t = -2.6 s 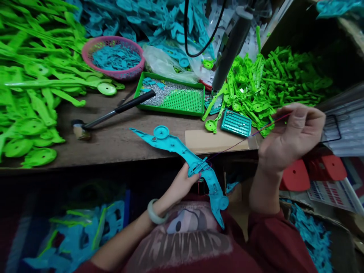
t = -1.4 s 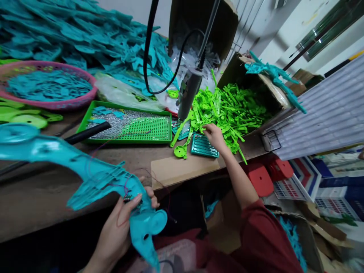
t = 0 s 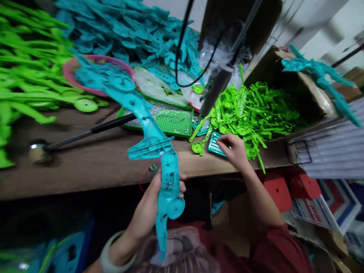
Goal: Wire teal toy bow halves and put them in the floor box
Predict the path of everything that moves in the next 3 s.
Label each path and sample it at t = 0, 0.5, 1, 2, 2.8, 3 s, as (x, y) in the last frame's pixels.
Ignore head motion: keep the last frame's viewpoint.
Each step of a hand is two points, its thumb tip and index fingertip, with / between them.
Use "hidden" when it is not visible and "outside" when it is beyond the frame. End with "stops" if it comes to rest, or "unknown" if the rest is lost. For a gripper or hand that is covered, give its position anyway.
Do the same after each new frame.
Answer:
teal toy bow half with wires: (155, 138) (162, 142) (158, 144) (149, 152) (162, 160) (152, 159)
left hand: (163, 175)/(181, 176) (168, 182)/(176, 178) (166, 185)/(180, 178) (157, 181)/(178, 179) (169, 200)/(182, 193) (167, 204)/(179, 185)
right hand: (216, 143)/(215, 144) (181, 187)/(174, 188) (180, 190)/(168, 185) (216, 157)/(215, 158) (173, 198)/(181, 198) (167, 198)/(180, 177)

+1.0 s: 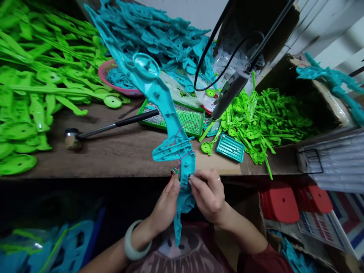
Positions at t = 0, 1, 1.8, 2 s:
teal toy bow half with wires: (177, 140) (167, 146) (177, 155) (170, 153)
left hand: (182, 177)/(192, 174) (174, 172)/(189, 174) (182, 193)/(192, 188) (180, 195)/(190, 181)
right hand: (193, 184)/(185, 177) (226, 157)/(225, 159) (185, 191)/(192, 192) (182, 189)/(193, 172)

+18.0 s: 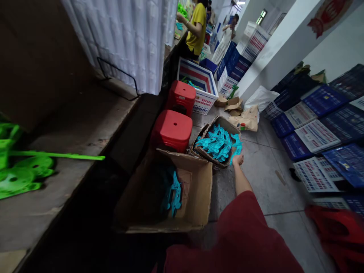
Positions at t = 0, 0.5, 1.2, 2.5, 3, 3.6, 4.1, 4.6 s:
teal toy bow half with wires: (237, 147) (256, 136) hidden hidden hidden hidden hidden hidden
right hand: (234, 152)/(238, 153) (234, 146)/(237, 145) outside unknown

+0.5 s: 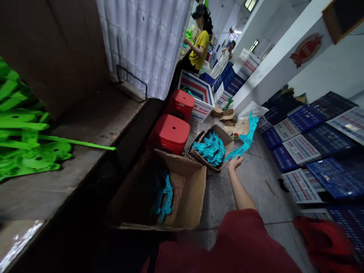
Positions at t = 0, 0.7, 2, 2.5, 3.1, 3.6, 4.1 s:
right hand: (228, 150)/(231, 149) outside outside unknown

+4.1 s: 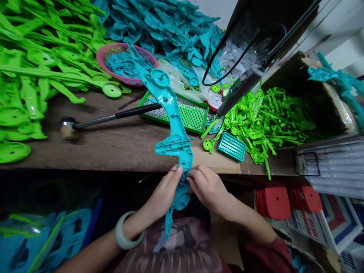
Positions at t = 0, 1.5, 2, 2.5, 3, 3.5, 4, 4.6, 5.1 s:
teal toy bow half with wires: (179, 140) (197, 143) (169, 126) (166, 130) (184, 132) (170, 133) (169, 132) (166, 130) (170, 134)
left hand: (184, 170)/(185, 168) (169, 150)/(174, 133) (143, 134)/(147, 118) (143, 133)/(145, 119) (142, 136)/(151, 124) (137, 137)/(144, 123) unknown
right hand: (187, 182)/(185, 184) (180, 143)/(180, 149) (173, 139)/(173, 141) (167, 136)/(161, 136) (33, 101)/(33, 105) (14, 105)/(28, 103) unknown

